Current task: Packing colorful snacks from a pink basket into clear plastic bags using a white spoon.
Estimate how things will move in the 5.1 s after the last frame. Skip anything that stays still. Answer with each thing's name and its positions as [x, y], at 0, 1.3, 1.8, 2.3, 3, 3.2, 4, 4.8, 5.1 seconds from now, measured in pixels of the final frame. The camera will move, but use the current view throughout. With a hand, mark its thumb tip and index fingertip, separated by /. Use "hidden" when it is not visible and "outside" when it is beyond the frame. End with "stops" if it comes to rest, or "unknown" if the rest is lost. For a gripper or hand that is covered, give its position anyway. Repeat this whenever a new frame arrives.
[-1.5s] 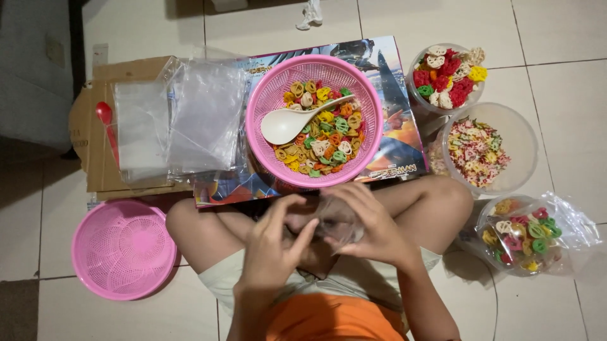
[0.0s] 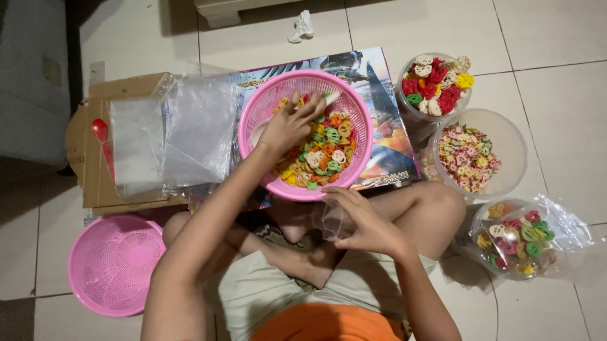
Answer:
white plastic spoon: [285, 120] [271, 135] [277, 157] [279, 154] [273, 120] [304, 110] [273, 147] [262, 140] [253, 124]
small clear plastic bag: [334, 219] [346, 218] [346, 219] [364, 203] [313, 153] [323, 144] [361, 143] [355, 145] [335, 147]
left hand: [306, 116]/[310, 113] [264, 126]/[264, 129] [262, 151]/[262, 156] [257, 151]/[263, 146] [247, 110]/[254, 114] [283, 119]/[280, 127] [262, 145]/[262, 148] [235, 142]/[240, 133] [212, 128]/[218, 116]
right hand: [338, 250]/[324, 199] [344, 248]/[334, 196] [344, 249]/[334, 198] [342, 221]/[358, 172] [286, 169]/[323, 111] [293, 158]/[331, 105] [327, 157]/[373, 108] [320, 168]/[362, 109] [306, 169]/[342, 108]

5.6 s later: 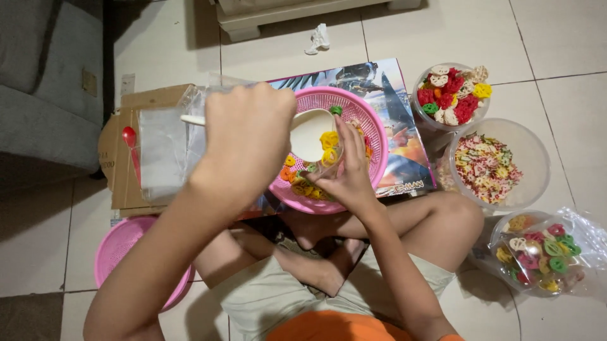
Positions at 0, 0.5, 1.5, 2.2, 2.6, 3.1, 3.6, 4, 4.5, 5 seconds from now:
white plastic spoon: [302, 134] [292, 111] [285, 146] [275, 121] [301, 121] [323, 154] [298, 148] [292, 142] [294, 150] [282, 138]
small clear plastic bag: [327, 154] [354, 150] [388, 154] [331, 153] [336, 154] [388, 149] stops
left hand: [271, 120]/[270, 120] [254, 108]/[249, 114] [269, 154]/[263, 153] [236, 136]/[236, 118] [262, 134]/[252, 146] [300, 161]/[305, 157] [274, 159]/[281, 157] [269, 155]/[276, 148] [274, 160]/[276, 152] [271, 152]/[264, 154]
right hand: [306, 176]/[336, 118] [321, 164]/[365, 111] [348, 166]/[400, 113] [303, 168]/[339, 111] [305, 166]/[348, 111] [349, 158]/[404, 106] [352, 160]/[407, 108] [354, 162]/[407, 111] stops

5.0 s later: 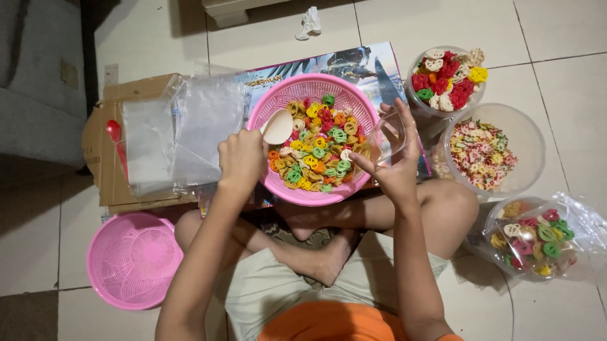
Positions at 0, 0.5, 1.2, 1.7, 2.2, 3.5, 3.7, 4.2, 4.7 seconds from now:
white plastic spoon: [273, 130] [285, 136] [263, 116] [288, 116] [279, 146] [279, 152] [266, 144] [257, 123] [295, 133]
small clear plastic bag: [383, 139] [383, 139] [325, 146] [324, 146] [372, 138] [359, 142] [352, 143] [321, 146] [316, 147]
left hand: [262, 144]/[256, 147] [270, 147]/[267, 148] [221, 133]/[217, 117] [255, 127]/[239, 135] [262, 157]/[255, 159] [257, 156]/[256, 157] [240, 149]/[242, 149] [216, 127]/[215, 120] [261, 139]/[256, 146]
right hand: [345, 157]/[398, 101] [345, 157]/[398, 101] [299, 165]/[333, 103] [300, 163]/[336, 103] [333, 154]/[386, 91] [327, 161]/[371, 98] [319, 164]/[362, 100] [298, 166]/[328, 103] [294, 169]/[321, 108]

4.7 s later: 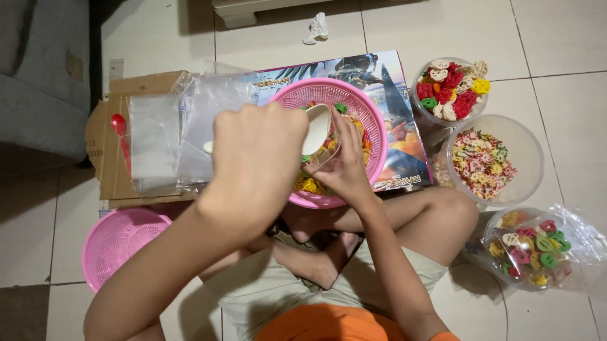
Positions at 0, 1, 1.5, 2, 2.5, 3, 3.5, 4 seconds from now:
white plastic spoon: [311, 131] [285, 154] [309, 128] [305, 143] [292, 140] [255, 129] [260, 126] [280, 99]
small clear plastic bag: [325, 148] [383, 143] [383, 142] [385, 143] [376, 140] [342, 146] [322, 149] [345, 143]
left hand: [278, 135]/[273, 142] [268, 161]/[273, 155] [293, 142]/[292, 134] [290, 152]/[286, 152] [265, 151]/[270, 150] [221, 144]/[224, 135] [225, 141]/[227, 130] [245, 118]/[242, 115]
right hand: [302, 168]/[332, 110] [350, 152]/[403, 98] [351, 152]/[402, 98] [353, 151]/[404, 99] [341, 156]/[390, 99] [313, 165]/[343, 104] [300, 170]/[323, 108] [316, 157]/[350, 98]

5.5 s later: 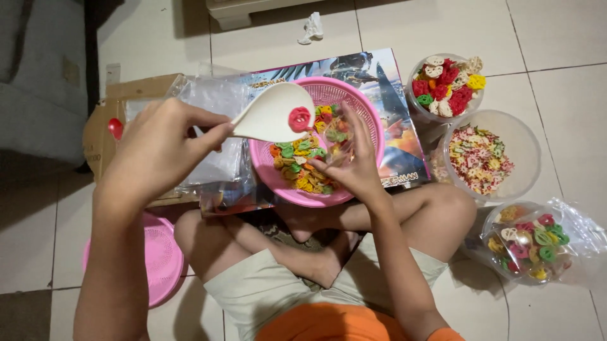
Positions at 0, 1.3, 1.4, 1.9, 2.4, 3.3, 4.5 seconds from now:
white plastic spoon: [266, 115] [300, 137] [296, 138] [300, 149] [306, 153] [324, 152] [289, 117]
small clear plastic bag: [337, 145] [386, 141] [388, 140] [399, 141] [404, 142] [399, 143] [329, 151]
left hand: [224, 132]/[226, 123] [286, 139]/[289, 136] [280, 139]/[284, 137] [281, 151]/[287, 149] [285, 158]/[292, 156] [310, 158]/[304, 159] [253, 132]/[254, 130]
right hand: [310, 162]/[344, 103] [356, 150]/[405, 96] [358, 149]/[408, 95] [370, 146]/[423, 94] [375, 146]/[430, 93] [371, 148]/[423, 96] [302, 166]/[336, 108]

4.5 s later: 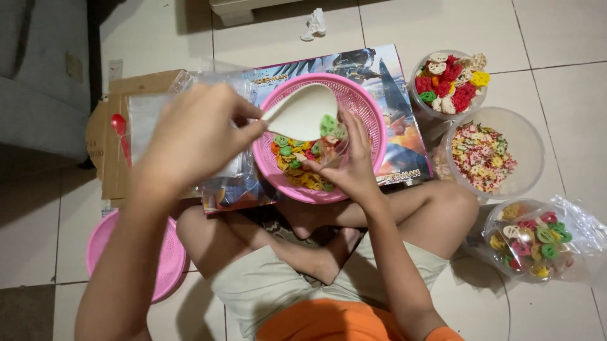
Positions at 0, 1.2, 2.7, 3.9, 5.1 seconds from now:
white plastic spoon: [292, 114] [298, 152] [288, 119] [296, 156] [299, 157]
small clear plastic bag: [332, 148] [389, 136] [320, 147] [373, 136] [368, 138]
left hand: [255, 129]/[257, 126] [281, 156]/[278, 159] [253, 127]/[245, 135] [280, 159]/[275, 164] [281, 163]/[276, 166]
right hand: [305, 163]/[340, 104] [353, 148]/[408, 90] [298, 165]/[330, 106] [339, 151]/[388, 95] [337, 154]/[381, 97]

